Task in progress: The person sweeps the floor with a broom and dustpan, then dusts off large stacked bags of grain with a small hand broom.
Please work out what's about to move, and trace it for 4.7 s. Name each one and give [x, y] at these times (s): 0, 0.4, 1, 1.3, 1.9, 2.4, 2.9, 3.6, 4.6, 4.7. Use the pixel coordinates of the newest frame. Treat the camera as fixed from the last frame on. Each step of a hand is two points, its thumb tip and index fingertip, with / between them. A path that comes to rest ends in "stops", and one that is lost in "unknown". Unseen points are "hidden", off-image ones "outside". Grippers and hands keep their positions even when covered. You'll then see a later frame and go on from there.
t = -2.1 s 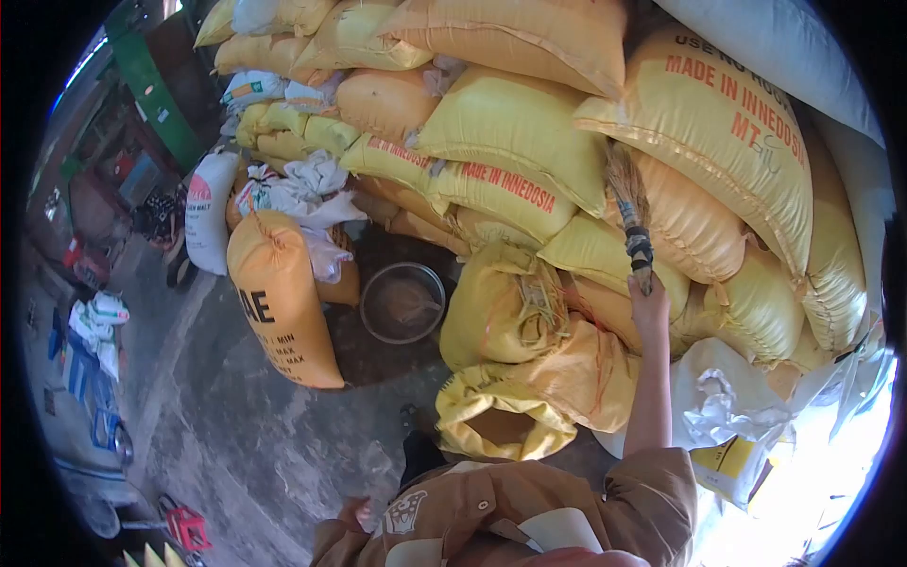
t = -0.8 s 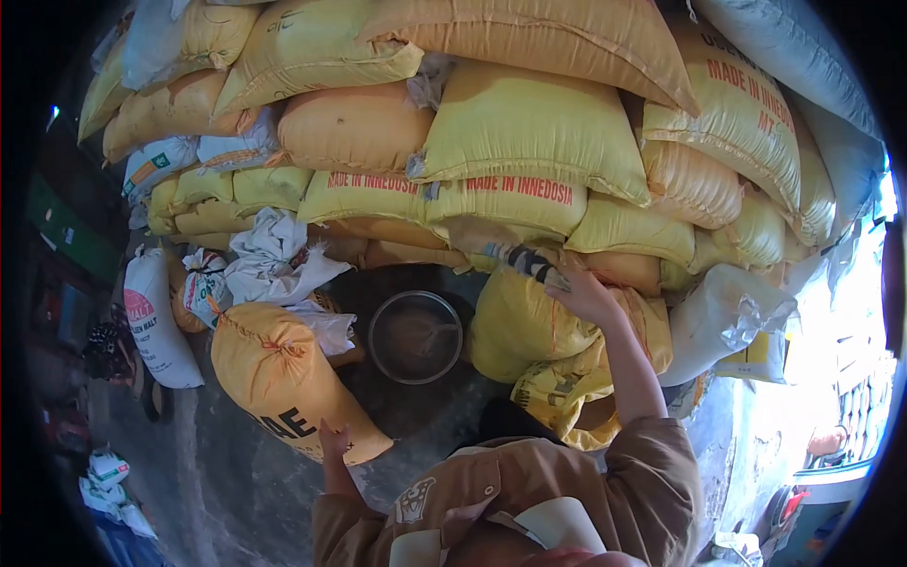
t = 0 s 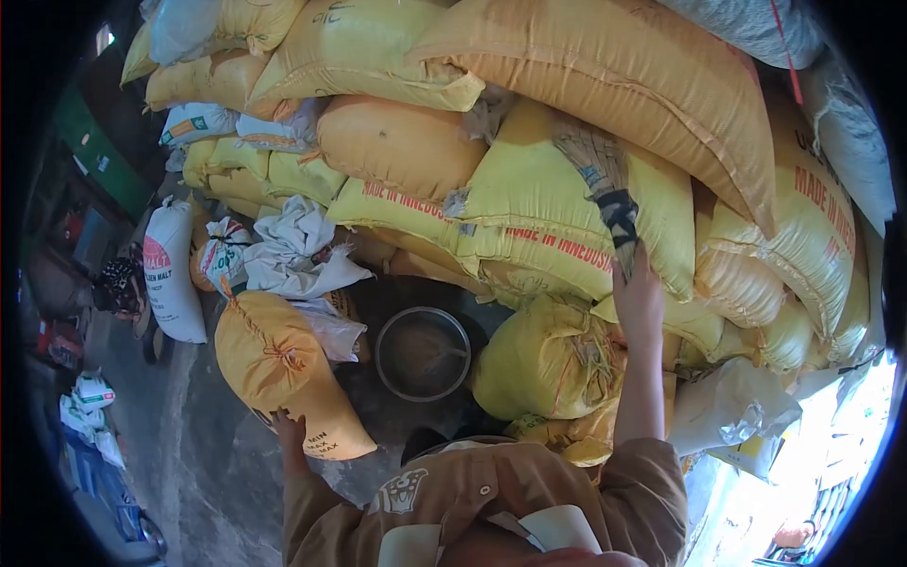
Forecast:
small straw hand broom: [614, 203] [539, 280] [558, 249] [513, 277] [542, 274] [445, 260] [354, 280] [329, 217] [433, 230] [436, 232]
left hand: [304, 417]/[278, 405] [298, 395]/[269, 382] [279, 386]/[254, 376] [282, 382]/[254, 367] [297, 388]/[255, 368] stops
right hand: [610, 269]/[629, 245] [582, 337]/[583, 305] [579, 329]/[595, 293] [545, 335]/[554, 317] [540, 337]/[567, 320] [455, 312]/[467, 296] [362, 304]/[380, 292] [338, 257]/[356, 225] [422, 279]/[451, 259] [428, 282]/[455, 259]

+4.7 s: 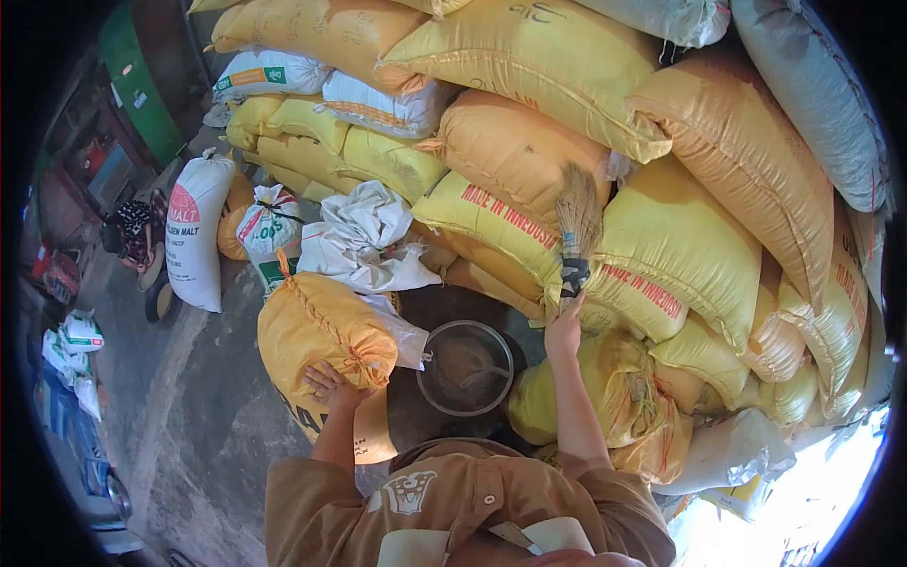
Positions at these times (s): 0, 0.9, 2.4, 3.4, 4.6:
small straw hand broom: [574, 261] [539, 336] [626, 363] [801, 354] [778, 211]
right hand: [556, 308]/[588, 291] [543, 364]/[561, 345] [613, 381]/[613, 382] [773, 411]/[789, 396] [770, 278]/[789, 257]

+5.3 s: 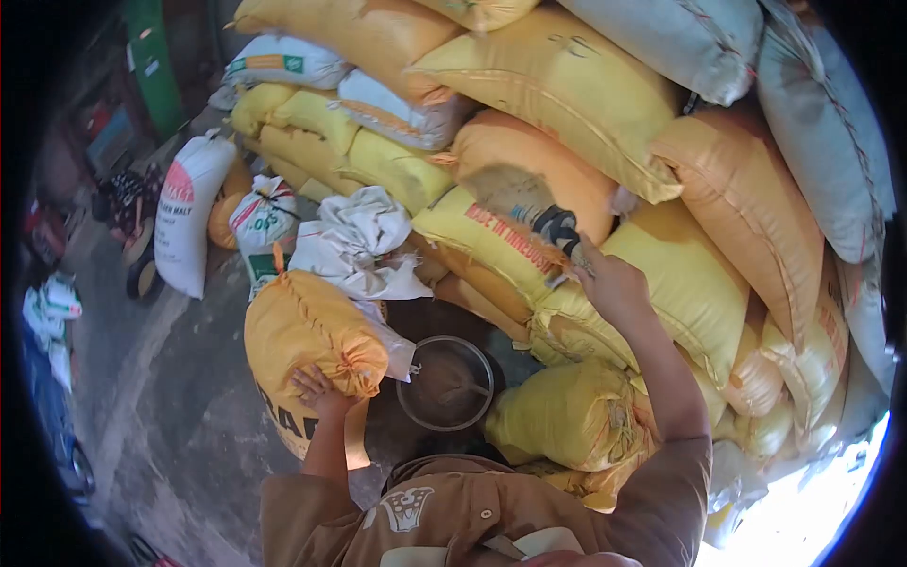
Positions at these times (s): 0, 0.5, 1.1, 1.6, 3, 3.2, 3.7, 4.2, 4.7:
small straw hand broom: [547, 223] [502, 201] [485, 273] [429, 392] [372, 509] [334, 508] [347, 508] [335, 454] [312, 507]
left hand: [359, 399]/[306, 365] [359, 398]/[305, 364] [359, 397]/[308, 366] [358, 396]/[308, 363] [386, 523]/[376, 512] [345, 518]/[332, 506] [349, 502]/[341, 509] [350, 473]/[327, 457] [318, 507]/[310, 512]
right hand: [581, 271]/[586, 231] [539, 234]/[534, 194] [519, 289]/[517, 264] [454, 416]/[454, 395] [398, 497]/[393, 469] [329, 416]/[328, 386] [310, 395]/[307, 374] [324, 378]/[322, 358] [315, 391]/[309, 373]

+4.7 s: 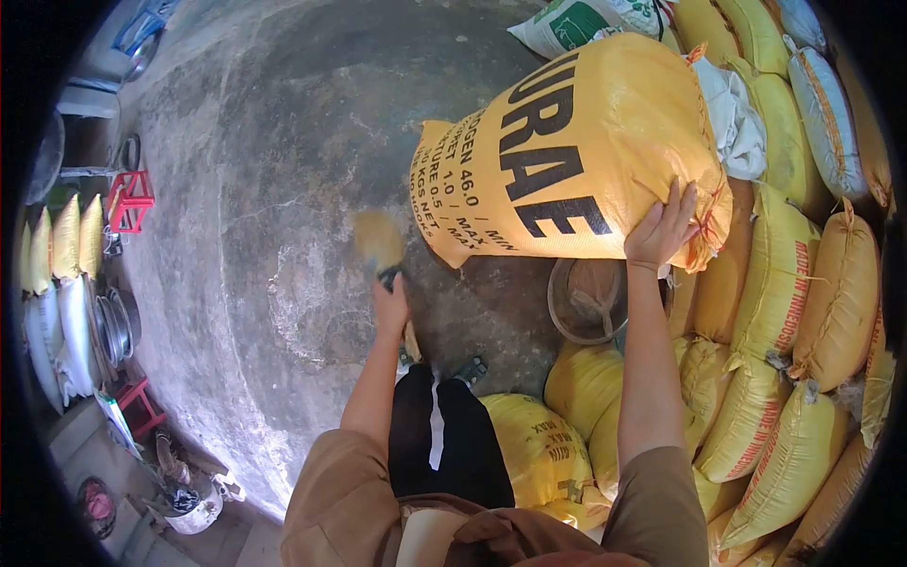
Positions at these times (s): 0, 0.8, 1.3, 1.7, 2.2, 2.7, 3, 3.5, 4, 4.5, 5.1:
small straw hand broom: [388, 269] [422, 373] [598, 458] [647, 473] [628, 458] [543, 422] [581, 425] [545, 430] [506, 492] [420, 565] [477, 529]
left hand: [399, 278]/[377, 271] [428, 381]/[420, 381] [588, 459]/[582, 449] [665, 344]/[693, 310] [645, 288]/[705, 257] [640, 285]/[703, 250] [641, 287]/[702, 250] [638, 288]/[700, 244] [650, 317]/[706, 262] [598, 363]/[629, 333] [496, 536]/[521, 528]
right hand: [659, 202]/[675, 179] [496, 402]/[508, 388] [574, 496]/[568, 486] [626, 480]/[616, 478] [606, 477]/[613, 481] [533, 425]/[539, 426] [556, 442]/[557, 446] [528, 435]/[519, 438] [478, 498]/[479, 493] [405, 563]/[408, 558] [463, 533]/[455, 525]

